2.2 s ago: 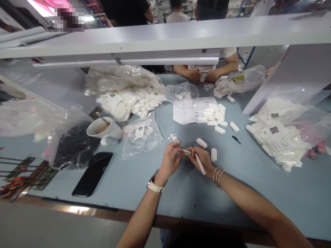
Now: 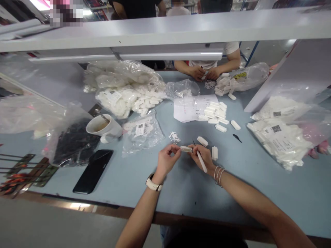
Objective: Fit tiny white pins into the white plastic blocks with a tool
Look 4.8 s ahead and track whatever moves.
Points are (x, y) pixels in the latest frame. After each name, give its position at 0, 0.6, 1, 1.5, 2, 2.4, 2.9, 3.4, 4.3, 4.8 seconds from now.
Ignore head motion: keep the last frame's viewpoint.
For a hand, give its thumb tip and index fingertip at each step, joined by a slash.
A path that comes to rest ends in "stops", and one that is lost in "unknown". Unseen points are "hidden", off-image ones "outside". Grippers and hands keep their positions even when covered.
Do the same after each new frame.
left hand: (180, 150)/(180, 150) (183, 153)/(184, 153) (184, 152)/(184, 148) (174, 145)/(175, 144) (176, 147)/(177, 148) (173, 146)/(176, 148) (185, 150)/(187, 151) (184, 150)/(187, 151) (186, 152)/(184, 149) (169, 145)/(171, 146)

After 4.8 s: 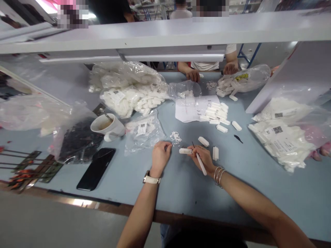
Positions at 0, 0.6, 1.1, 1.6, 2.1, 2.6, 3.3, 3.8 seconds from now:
left hand: (171, 145)/(172, 146) (176, 145)/(178, 146) (185, 151)/(188, 152) (186, 153)/(187, 148) (177, 146)/(178, 143) (172, 144)/(173, 146) (186, 150)/(187, 151) (187, 151)/(189, 152)

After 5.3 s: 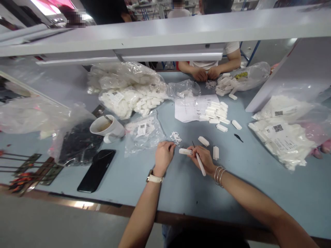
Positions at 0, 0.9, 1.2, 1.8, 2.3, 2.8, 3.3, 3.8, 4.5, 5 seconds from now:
left hand: (174, 145)/(174, 146) (185, 151)/(187, 151) (184, 151)/(187, 151) (185, 151)/(184, 146) (179, 146)/(180, 147) (183, 150)/(185, 151) (185, 151)/(188, 151) stops

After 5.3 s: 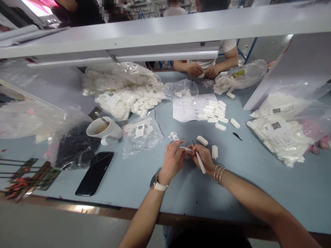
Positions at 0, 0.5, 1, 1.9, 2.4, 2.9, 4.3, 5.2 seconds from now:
left hand: (184, 151)/(186, 151) (184, 151)/(186, 151) (186, 152)/(183, 147) (170, 147)/(172, 149) (184, 150)/(186, 150) (184, 150)/(187, 150) (175, 145)/(176, 146) (186, 153)/(189, 153)

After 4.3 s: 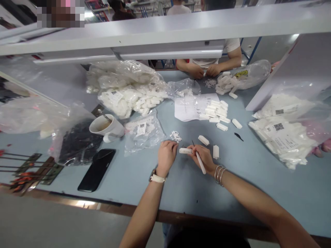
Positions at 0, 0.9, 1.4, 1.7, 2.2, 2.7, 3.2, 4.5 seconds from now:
left hand: (176, 144)/(177, 145) (187, 153)/(190, 152) (185, 154)/(190, 151) (186, 154)/(192, 150) (187, 154)/(185, 144) (177, 144)/(179, 143) (176, 144)/(178, 146) (187, 152)/(190, 152)

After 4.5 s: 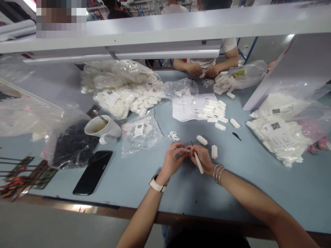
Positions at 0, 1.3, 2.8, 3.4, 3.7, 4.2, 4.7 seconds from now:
left hand: (186, 153)/(189, 152) (171, 144)/(171, 140) (187, 153)/(188, 154) (186, 152)/(186, 146) (186, 153)/(185, 145) (173, 144)/(175, 142) (174, 142)/(175, 144)

